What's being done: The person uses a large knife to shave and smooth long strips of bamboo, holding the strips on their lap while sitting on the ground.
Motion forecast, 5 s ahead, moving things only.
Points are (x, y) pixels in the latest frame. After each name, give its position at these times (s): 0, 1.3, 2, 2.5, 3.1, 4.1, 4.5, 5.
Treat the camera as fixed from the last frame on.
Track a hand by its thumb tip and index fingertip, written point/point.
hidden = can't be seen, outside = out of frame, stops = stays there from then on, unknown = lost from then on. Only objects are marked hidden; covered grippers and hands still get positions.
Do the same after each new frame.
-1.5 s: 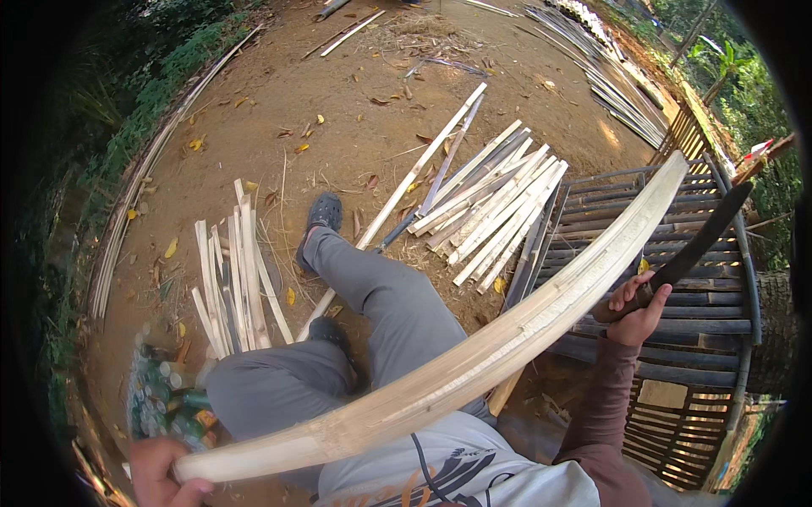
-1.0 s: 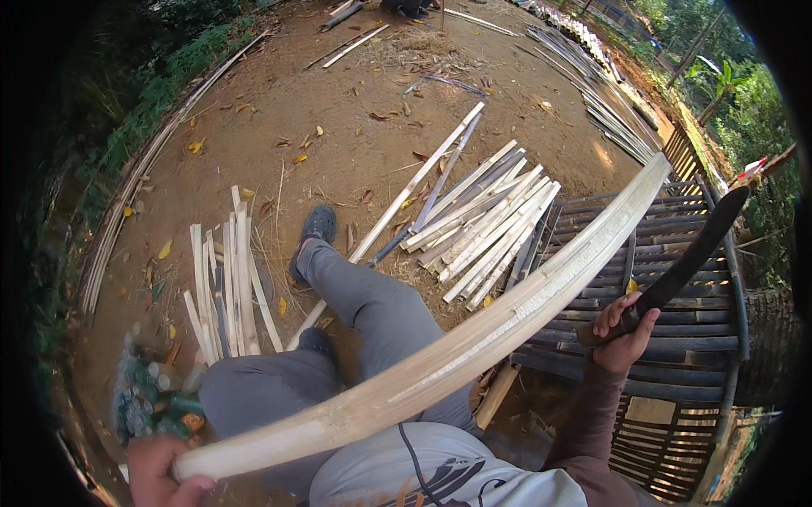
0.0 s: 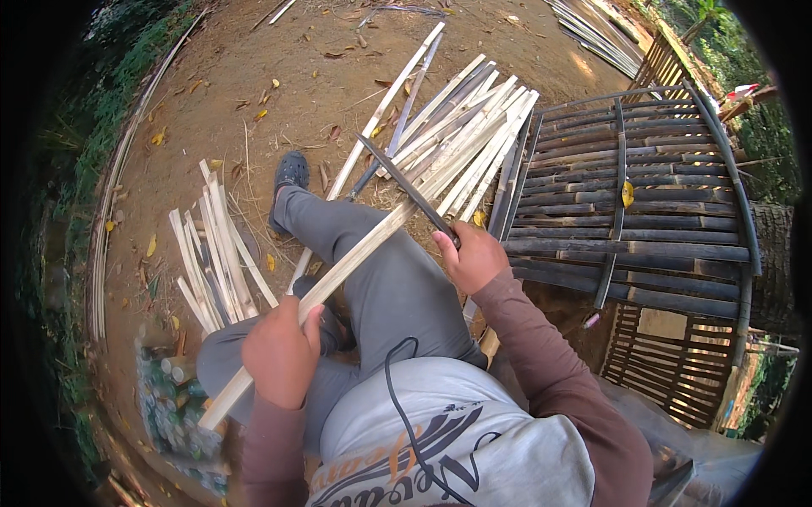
large dark machete knife: (409, 190) (446, 203) (472, 191) (457, 180) (412, 215) (447, 192) (504, 181) (489, 167)
long pale bamboo strip: (363, 250) (398, 270) (356, 268) (345, 263) (374, 259) (380, 268) (378, 275) (357, 278)
left hand: (318, 309)/(295, 316) (358, 318)/(338, 324) (263, 357)/(244, 364) (255, 369)/(236, 376) (314, 341)/(302, 335) (321, 334)/(309, 336) (313, 338)/(304, 337) (291, 354)/(269, 348)
right hand: (435, 234)/(453, 239) (467, 240)/(481, 253) (483, 224)/(491, 241) (474, 216)/(481, 234) (446, 255)/(459, 264) (473, 221)/(484, 235) (507, 207)/(510, 226) (487, 216)/(492, 228)

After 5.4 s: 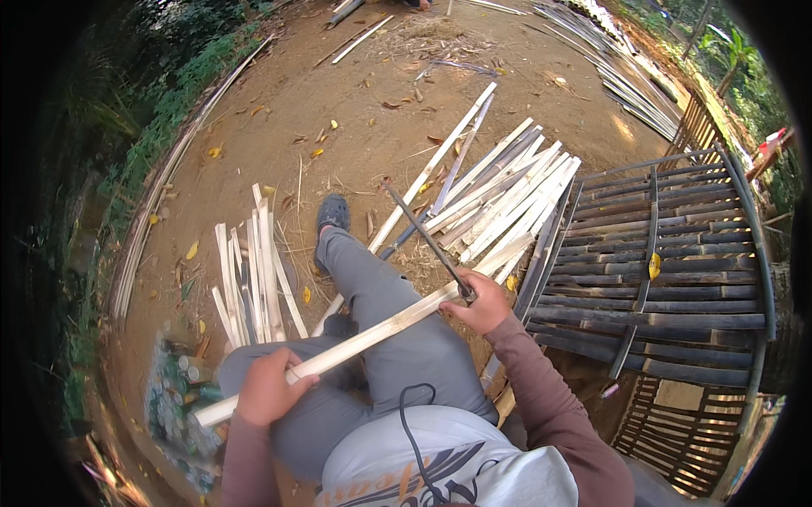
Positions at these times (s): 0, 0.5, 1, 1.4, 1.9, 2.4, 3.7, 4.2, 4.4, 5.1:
large dark machete knife: (430, 241) (387, 281) (373, 289) (371, 272) (319, 266) (365, 312) (475, 278) (528, 245) (500, 260) (507, 203)
long pale bamboo strip: (384, 328) (330, 360) (348, 320) (341, 317) (366, 304) (429, 296) (338, 411) (344, 401) (342, 404) (295, 369)
left hand: (316, 381)/(296, 367) (196, 402)/(186, 401) (172, 417)/(150, 401) (367, 355)/(365, 338) (276, 348)/(251, 319) (337, 397)/(332, 407) (361, 397)/(356, 417) (364, 389)/(363, 405) (364, 391)/(357, 413) (356, 395)/(359, 391)
right hand: (444, 303)/(454, 273) (433, 315)/(436, 295) (424, 320)/(429, 306) (425, 320)/(436, 302) (400, 308)/(408, 287) (424, 330)/(433, 308) (497, 313)/(508, 321) (534, 268)/(536, 297) (521, 286)/(526, 309) (499, 243)/(517, 262)

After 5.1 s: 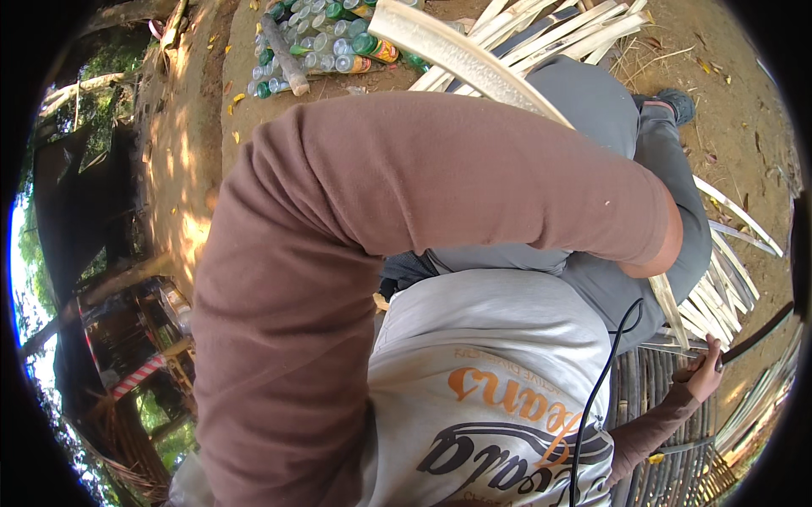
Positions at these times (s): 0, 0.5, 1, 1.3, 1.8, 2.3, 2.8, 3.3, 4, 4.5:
large dark machete knife: (749, 343) (725, 191) (757, 217) (755, 188) (751, 203) (768, 267) (761, 301) (765, 277) (738, 196) (695, 165)
long pale bamboo strip: (590, 152) (666, 140) (755, 176) (743, 125) (740, 149) (743, 259) (758, 273) (764, 227) (732, 204) (692, 232)
left hand: (605, 256)/(602, 252) (652, 262)/(648, 248) (381, 283)/(384, 276) (372, 304)/(378, 302) (387, 293)/(370, 261) (565, 306)/(569, 287) (548, 282)/(531, 281) (534, 320)/(542, 284) (712, 147)/(749, 116) (649, 190)/(646, 168)
right hand: (721, 338)/(704, 355) (664, 284)/(681, 292) (712, 267)/(718, 284) (704, 251)/(717, 262) (694, 263)/(706, 278) (704, 300)/(715, 309) (699, 325)/(703, 339) (705, 306)/(712, 322) (702, 273)/(715, 280) (689, 252)/(705, 248)

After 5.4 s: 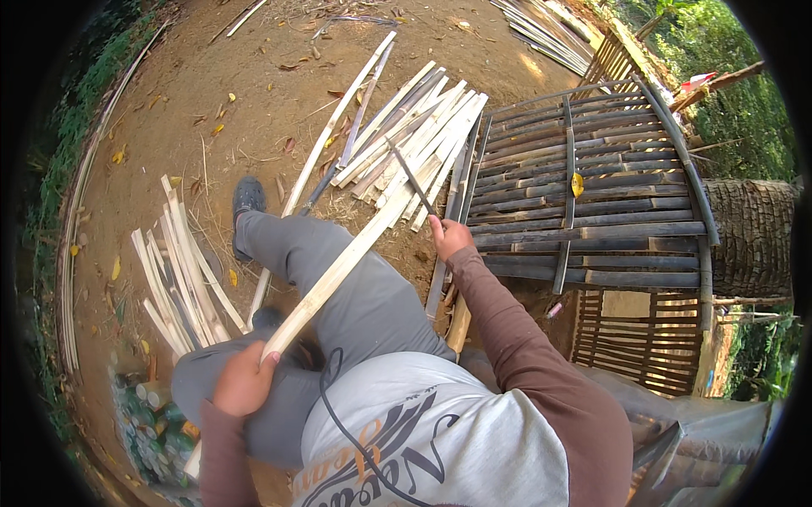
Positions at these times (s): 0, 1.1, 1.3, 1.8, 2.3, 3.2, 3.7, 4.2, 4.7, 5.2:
large dark machete knife: (415, 185) (416, 174) (424, 169) (384, 203) (379, 234) (479, 160) (381, 221) (404, 195) (382, 197) (399, 181)
long pale bamboo strip: (343, 265) (343, 263) (344, 269) (341, 268) (340, 285) (359, 262) (344, 267) (348, 259) (345, 260) (352, 244)
left hand: (275, 355)/(268, 361) (282, 353)/(273, 358) (282, 351)/(272, 360) (281, 355)/(272, 362) (306, 356)/(298, 364) (310, 353)/(298, 359) (284, 360)/(271, 336) (289, 351)/(276, 329) (287, 350)/(277, 332) (275, 355)/(269, 338)
right hand: (428, 217)/(437, 227) (424, 208)/(432, 222) (434, 202)/(443, 216) (417, 231)/(432, 232) (417, 269)/(424, 266) (478, 191)/(480, 199) (412, 261)/(418, 263) (428, 233)/(429, 233) (420, 227)/(421, 225) (425, 222)/(428, 221)

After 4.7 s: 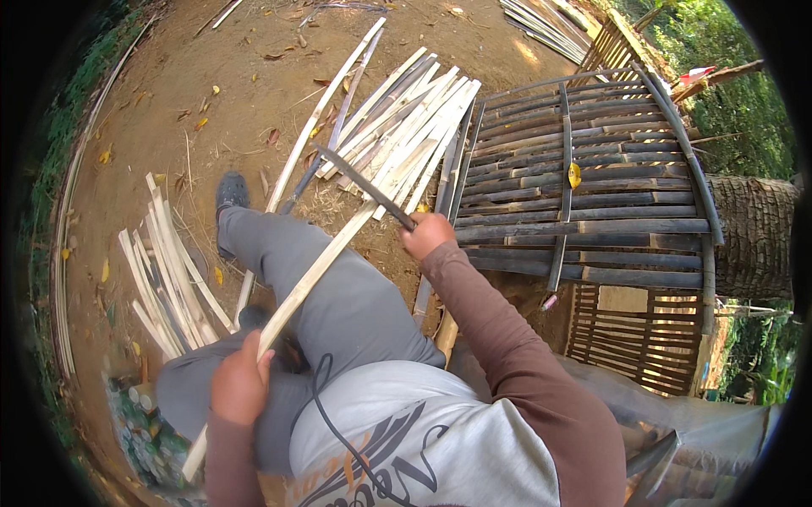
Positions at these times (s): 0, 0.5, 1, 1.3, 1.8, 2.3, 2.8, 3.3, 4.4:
large dark machete knife: (368, 189) (386, 171) (437, 177) (452, 150) (451, 38) outside hidden (194, 151) (370, 97)
long pale bamboo strip: (326, 259) (334, 241) (338, 218) (292, 110) outside outside hidden (283, 170) (339, 106)
left hand: (268, 354)/(257, 336) (256, 360)/(250, 342) (235, 334)/(220, 319) (153, 248)/(148, 230) (169, 156)/(168, 145) (192, 125)/(181, 110) unknown
right hand: (408, 220)/(410, 218) (414, 214)/(418, 214) (425, 215)/(420, 226) (423, 183)/(417, 194) (383, 61)/(387, 83) outside outside (360, 158)/(372, 118) (414, 186)/(408, 203)

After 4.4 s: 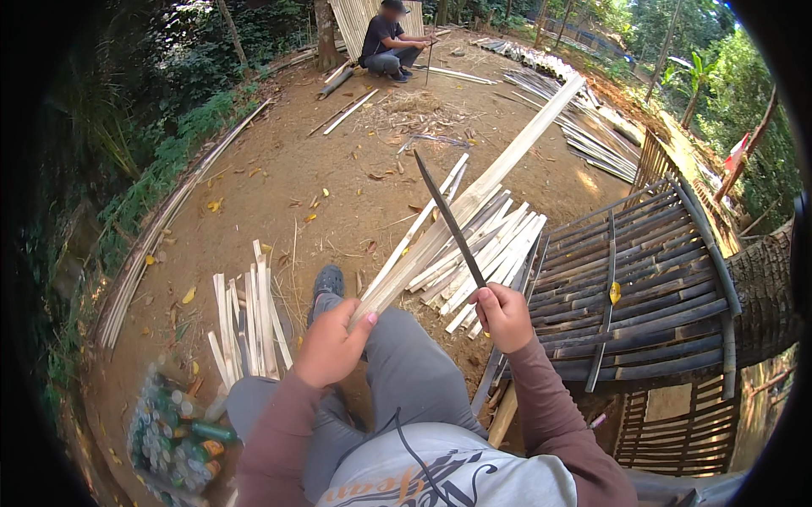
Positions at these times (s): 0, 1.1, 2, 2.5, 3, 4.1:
large dark machete knife: (455, 231) (444, 315) (440, 319) (471, 290) (443, 299) (521, 286)
long pale bamboo strip: (438, 234) (416, 349) (388, 344) (393, 341) (391, 339) (397, 346)
left hand: (371, 319)/(367, 319) (373, 388)/(361, 391) (316, 393)/(301, 393) (316, 390)/(301, 391) (320, 393)/(304, 390) (293, 410)/(278, 408)
right hand: (478, 290)/(473, 304) (461, 340)/(468, 351) (459, 339)/(468, 348) (481, 316)/(482, 332) (460, 319)/(472, 328) (521, 299)/(511, 318)

